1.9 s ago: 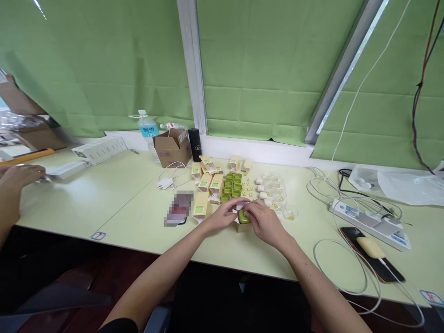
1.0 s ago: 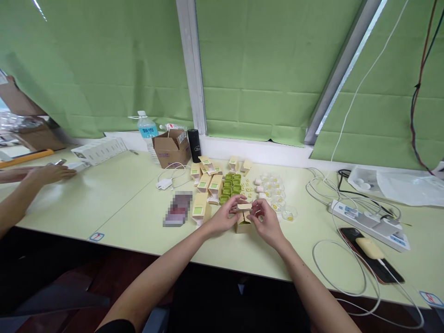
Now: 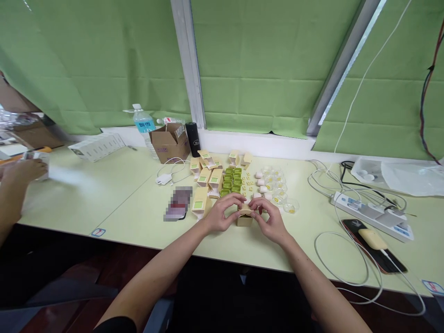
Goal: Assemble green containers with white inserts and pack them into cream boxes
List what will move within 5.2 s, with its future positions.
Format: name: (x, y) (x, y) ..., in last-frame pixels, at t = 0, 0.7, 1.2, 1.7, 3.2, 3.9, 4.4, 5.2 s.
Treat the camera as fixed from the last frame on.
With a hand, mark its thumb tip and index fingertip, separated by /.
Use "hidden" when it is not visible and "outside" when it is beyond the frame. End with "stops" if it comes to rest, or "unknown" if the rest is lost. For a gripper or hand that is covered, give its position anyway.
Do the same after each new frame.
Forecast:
cream cardboard box: (244, 217) (244, 216) (245, 216) (244, 218) (228, 147) (217, 150) stops
left hand: (242, 214)/(242, 212) (242, 217)/(241, 220) (243, 219)/(245, 216) (240, 223)/(253, 202) (227, 152)/(225, 143) (219, 155)/(216, 149) (217, 154)/(213, 145) (251, 168)/(249, 167)
right hand: (252, 212)/(251, 212) (253, 215)/(250, 218) (257, 212)/(253, 217) (265, 202)/(263, 205) (261, 211)/(256, 207) (257, 217)/(251, 211) (258, 217)/(251, 210) (262, 215)/(254, 206)

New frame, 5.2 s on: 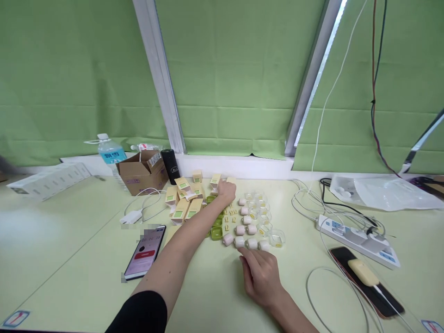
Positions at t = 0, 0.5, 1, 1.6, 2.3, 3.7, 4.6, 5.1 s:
cream cardboard box: (231, 183) (227, 183) (237, 205) (244, 215) (232, 212) (237, 226) (229, 224) (228, 221)
left hand: (236, 193)/(234, 192) (221, 196)/(220, 199) (226, 226)/(225, 227) (234, 231)/(238, 233) (227, 219)/(222, 205) (227, 246)/(234, 219) (226, 234)/(223, 222) (222, 231)/(221, 220)
right hand: (247, 260)/(237, 250) (253, 234)/(250, 228) (249, 219)/(244, 208) (249, 227)/(241, 219) (236, 239)/(240, 212) (240, 229)/(241, 215) (234, 237)/(233, 218) (231, 242)/(232, 218)

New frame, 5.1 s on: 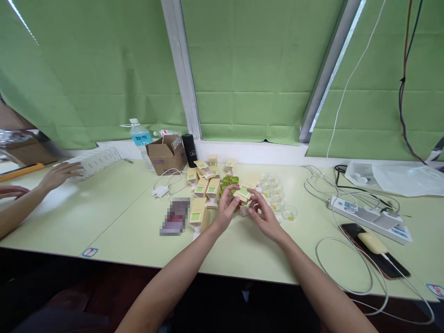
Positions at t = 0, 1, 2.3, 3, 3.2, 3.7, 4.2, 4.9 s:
cream cardboard box: (245, 191) (247, 196) (243, 224) (242, 228) stops
green container base: hidden hidden (234, 208) (228, 190) (233, 174) (226, 178) (232, 183) (242, 188)
small yellow clip: hidden hidden hidden hidden hidden hidden (249, 194) (256, 184)
left hand: (241, 197)/(239, 191) (245, 202)/(244, 192) (231, 203)/(232, 199) (233, 191)/(233, 190) (236, 180)/(231, 175) (231, 183)/(226, 172) (238, 189)/(234, 177) (241, 193)/(244, 182)
right hand: (249, 208)/(248, 190) (251, 204)/(250, 190) (255, 229)/(245, 215) (260, 209)/(254, 206) (258, 203)/(252, 203) (244, 207)/(241, 209) (252, 194)/(249, 194) (260, 187)/(256, 186)

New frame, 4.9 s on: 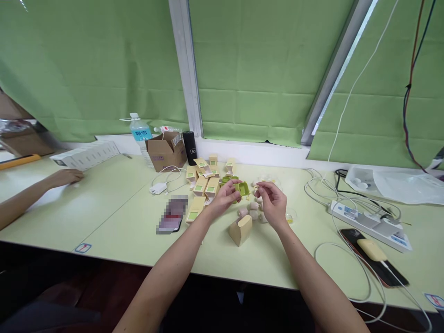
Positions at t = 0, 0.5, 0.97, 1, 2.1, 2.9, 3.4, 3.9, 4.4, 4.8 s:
green container base: (242, 189) (246, 191) (248, 192) (248, 192) (246, 190) (248, 191) (246, 191) (238, 184) (229, 179) (232, 180)
small yellow clip: (257, 185) (252, 190) (251, 191) (251, 191) (247, 190) hidden hidden hidden hidden hidden
left hand: (241, 193)/(244, 183) (244, 193)/(247, 187) (246, 196)/(250, 190) (247, 196)/(250, 190) (242, 193)/(246, 188) (242, 194)/(245, 187) (242, 195)/(244, 189) (236, 187)/(238, 181) (228, 182)/(227, 177) (232, 185)/(229, 177)
right hand: (260, 188)/(257, 187) (255, 193)/(251, 190) (254, 194)/(248, 195) (253, 194)/(248, 195) (251, 199)/(248, 194) (252, 198)/(244, 192) (252, 198)/(241, 194) (261, 193)/(259, 188) (253, 209)/(246, 202) (246, 213)/(242, 214)

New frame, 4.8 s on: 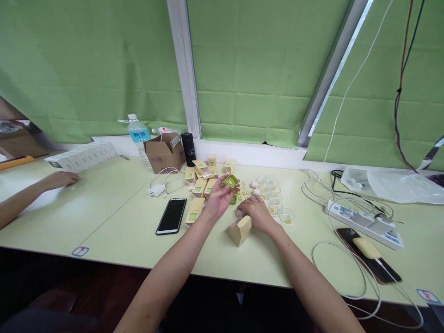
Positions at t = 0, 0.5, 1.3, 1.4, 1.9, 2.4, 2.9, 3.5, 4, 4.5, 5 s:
green container base: (231, 181) (238, 184) (246, 191) (247, 192) (245, 193) stops
white cylindrical insert: (240, 213) (257, 191) (256, 194) (256, 195) (253, 194) (248, 198) stops
left hand: (231, 187)/(228, 178) (238, 188)/(237, 179) (250, 196)/(249, 187) (250, 196)/(249, 186) (252, 202)/(250, 187) (249, 197)/(251, 190) (251, 198)/(253, 194) (251, 197)/(252, 186) stops
right hand: (245, 214)/(241, 215) (254, 195)/(257, 187) (253, 195)/(251, 193) (253, 195)/(250, 194) (250, 194)/(247, 195) (251, 201)/(248, 190) (251, 201)/(245, 192) (252, 201)/(248, 190) stops

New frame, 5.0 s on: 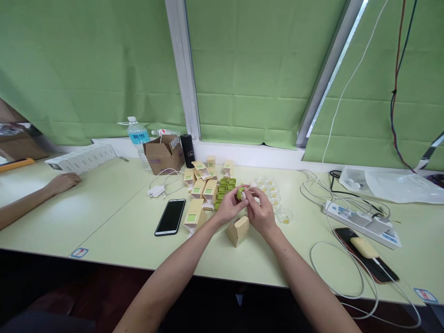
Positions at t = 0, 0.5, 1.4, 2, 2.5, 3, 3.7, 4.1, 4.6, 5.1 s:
green container base: (240, 193) (243, 194) (243, 195) (229, 184) (227, 183) (227, 181) (236, 184) (240, 188) (240, 188) (243, 192)
white cylindrical insert: (244, 196) (243, 197) (243, 197) (230, 184) (228, 181) (230, 181) (240, 185) (246, 190) (247, 190) (249, 193)
clear plastic lid: (285, 216) (285, 216) (285, 216) (285, 216) (285, 216) (293, 209) (249, 191) (250, 193) stops
left hand: (250, 200)/(249, 187) (244, 200)/(248, 194) (244, 202)/(247, 195) (233, 189)/(233, 182) (225, 182)/(227, 179) (228, 183)/(228, 175) (239, 191)/(236, 178) (241, 196)/(242, 182) (240, 196)/(241, 182) (243, 199)/(245, 184)
right hand: (249, 201)/(244, 188) (246, 204)/(247, 188) (246, 203)/(245, 189) (263, 193)/(265, 181) (292, 209)/(287, 200) (293, 216)/(291, 207) (251, 192)/(249, 186) (251, 193)/(249, 188) (252, 191)/(250, 187) (249, 194)/(248, 189)

